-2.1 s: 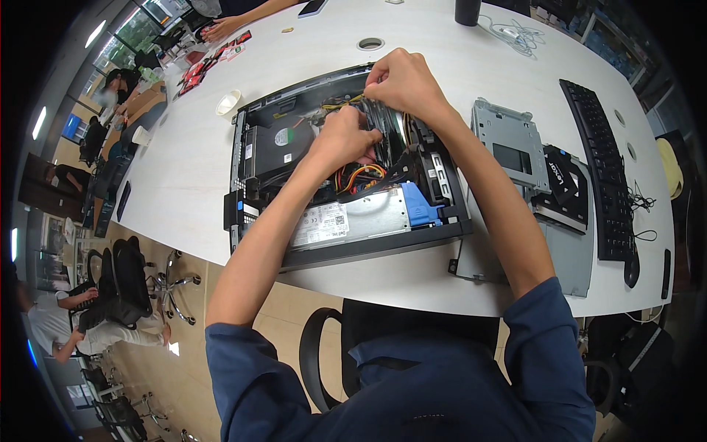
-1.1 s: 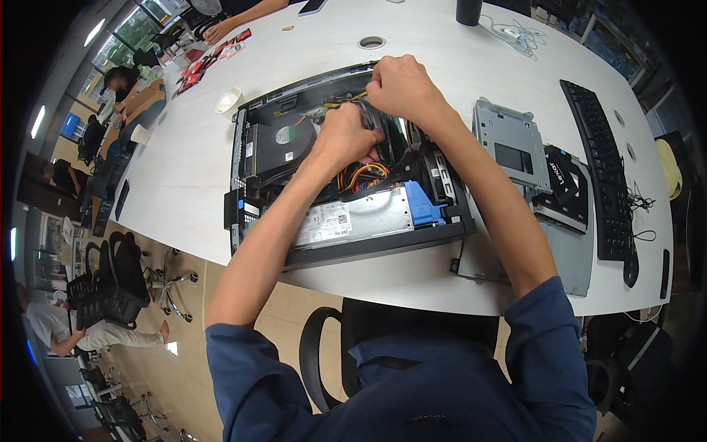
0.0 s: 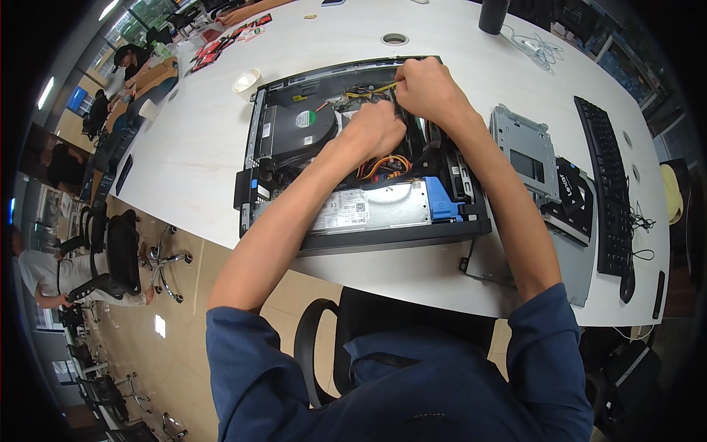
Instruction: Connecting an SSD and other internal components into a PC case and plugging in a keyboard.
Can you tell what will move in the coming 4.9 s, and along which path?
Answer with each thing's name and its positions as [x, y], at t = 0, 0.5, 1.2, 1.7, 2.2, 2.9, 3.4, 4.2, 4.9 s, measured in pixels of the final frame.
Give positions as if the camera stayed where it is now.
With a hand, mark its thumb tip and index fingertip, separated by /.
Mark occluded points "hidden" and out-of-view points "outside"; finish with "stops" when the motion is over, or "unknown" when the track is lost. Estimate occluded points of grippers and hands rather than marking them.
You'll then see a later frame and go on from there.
left hand: [398, 117]/[385, 123] [400, 121]/[390, 130] [396, 121]/[392, 135] [396, 121]/[394, 134] [405, 128]/[390, 107] [410, 151]/[399, 106] [408, 151]/[387, 122] [406, 149]/[381, 122] [415, 156]/[390, 126]
right hand: [407, 81]/[402, 78] [412, 94]/[409, 87] [416, 93]/[404, 85] [412, 91]/[400, 84] [409, 111]/[398, 102] [414, 98]/[394, 90] [404, 101]/[392, 93] [396, 111]/[402, 103] [398, 106]/[391, 90]

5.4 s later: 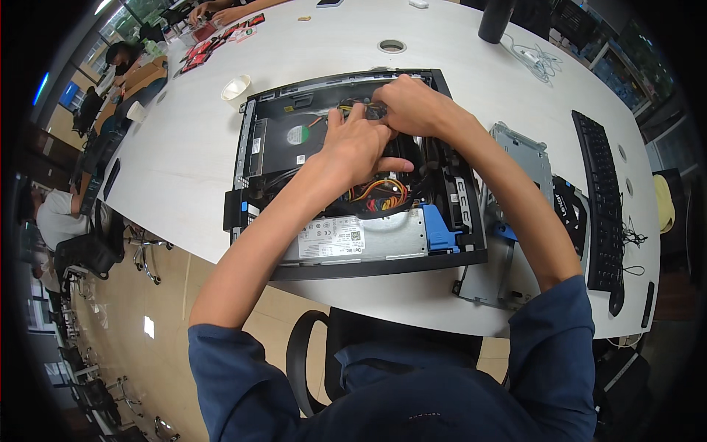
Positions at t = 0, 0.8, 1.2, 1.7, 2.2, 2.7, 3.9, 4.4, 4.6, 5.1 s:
yellow and black power cable: [370, 106] [390, 97] [376, 104] [373, 105] [382, 100] [379, 100] [371, 105] [391, 96] stops
left hand: [407, 174]/[384, 142] [407, 174]/[391, 135] [405, 173]/[398, 121] [405, 172]/[399, 120] [406, 171]/[401, 123] [403, 167]/[398, 124] [407, 172]/[389, 142] [404, 171]/[392, 118] [400, 170]/[394, 118] [402, 172]/[397, 126]
right hand: [392, 116]/[384, 104] [412, 158]/[385, 113] [410, 160]/[385, 111] [410, 157]/[386, 109] [409, 153]/[409, 118] [407, 149]/[414, 118] [387, 123]/[398, 111] [412, 186]/[372, 112] [408, 189]/[373, 113] [415, 181]/[377, 123]

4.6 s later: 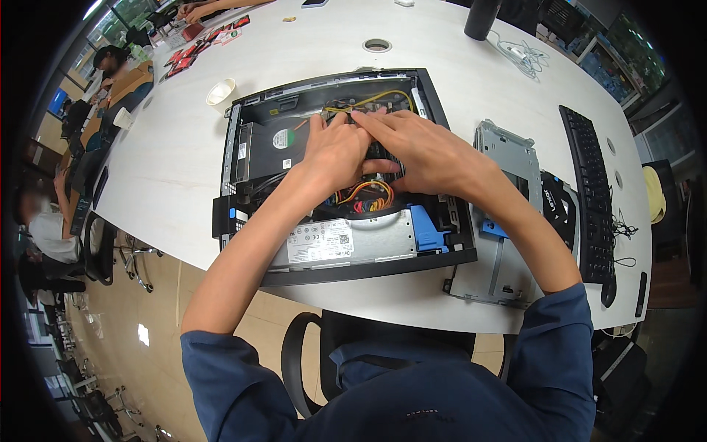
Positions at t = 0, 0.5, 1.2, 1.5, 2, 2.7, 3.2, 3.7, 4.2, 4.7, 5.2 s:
yellow and black power cable: [378, 96] [378, 96] [378, 96] [366, 101] [357, 104] stops
left hand: [387, 170]/[380, 118] [389, 172]/[383, 125] [386, 167]/[379, 132] [393, 164]/[377, 119] [397, 174]/[366, 137] [396, 173]/[366, 138] [393, 175]/[363, 138] [394, 173]/[369, 134] [391, 171]/[368, 136] [392, 169]/[361, 139] [398, 173]/[367, 137]
right hand: [395, 189]/[358, 114] [402, 181]/[362, 124] [400, 169]/[379, 125] [406, 116]/[378, 97] [383, 113]/[370, 102] [374, 118]/[378, 105] [373, 117]/[365, 99] [375, 119]/[375, 109] [369, 114]/[375, 105] [367, 118]/[375, 107] [375, 120]/[371, 105]

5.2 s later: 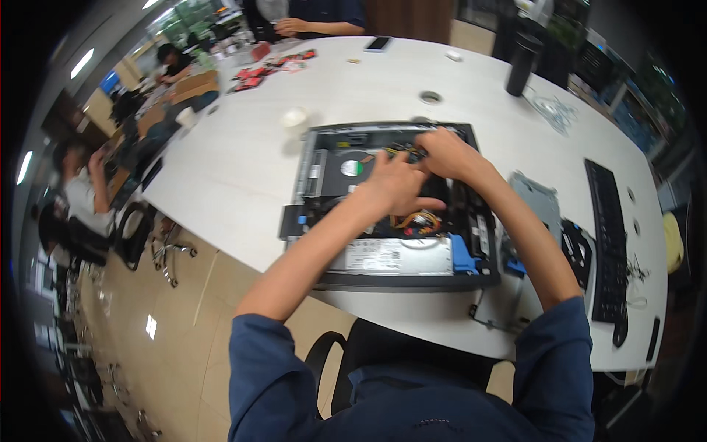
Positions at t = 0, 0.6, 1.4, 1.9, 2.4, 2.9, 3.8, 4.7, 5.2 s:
black Lexar SSD: [574, 245] [574, 245] [574, 245] [574, 245] [574, 245] [574, 245] [572, 247] [576, 253] [527, 174]
multicolored SATA power cable with black connector: [420, 220] [420, 220] [420, 220] [420, 220] [420, 220] [420, 220] [420, 220] [438, 224] [458, 222]
left hand: [440, 212]/[416, 179] [447, 209]/[417, 183] [437, 207]/[430, 173] [432, 199]/[428, 184] [429, 204]/[419, 189] [429, 204]/[415, 188] [432, 211]/[431, 170] [456, 211]/[440, 200] [471, 212]/[467, 209]
right hand: [425, 165]/[422, 151] [430, 160]/[426, 151] [445, 182]/[423, 160] [441, 211]/[418, 160] [437, 211]/[417, 165] [435, 216]/[414, 169] [564, 237]/[568, 217] [577, 245]/[585, 217] [547, 166]/[539, 148]

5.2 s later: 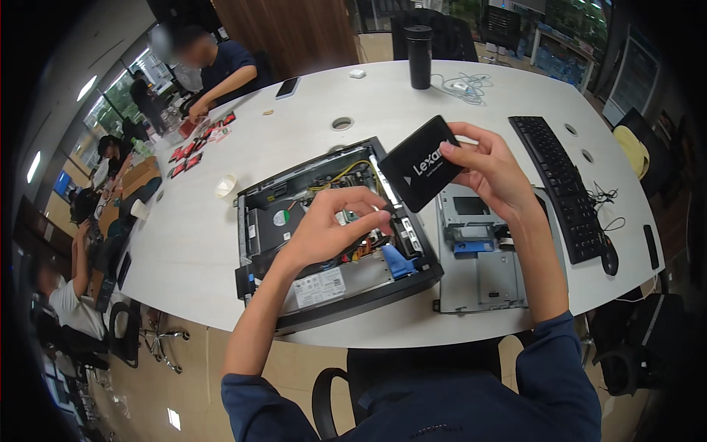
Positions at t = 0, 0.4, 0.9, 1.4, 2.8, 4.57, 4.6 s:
black Lexar SSD: [422, 164] [418, 137] [410, 148] [394, 170] [394, 166] [383, 172] [383, 172]
multicolored SATA power cable with black connector: [374, 233] [369, 232] [372, 235] [366, 236] [369, 233] [357, 235] [358, 235]
left hand: [387, 219]/[386, 217] [379, 213]/[378, 213] [383, 217]/[381, 216] [378, 216]/[379, 215] [375, 212]/[373, 214] [359, 215]/[352, 210] [360, 214]/[352, 210]
right hand: [444, 146]/[436, 131] [442, 135]/[434, 131] [436, 138]/[429, 138] [399, 175]/[392, 170] [390, 181]/[392, 171] [383, 182]/[385, 168] [384, 182]/[385, 168]

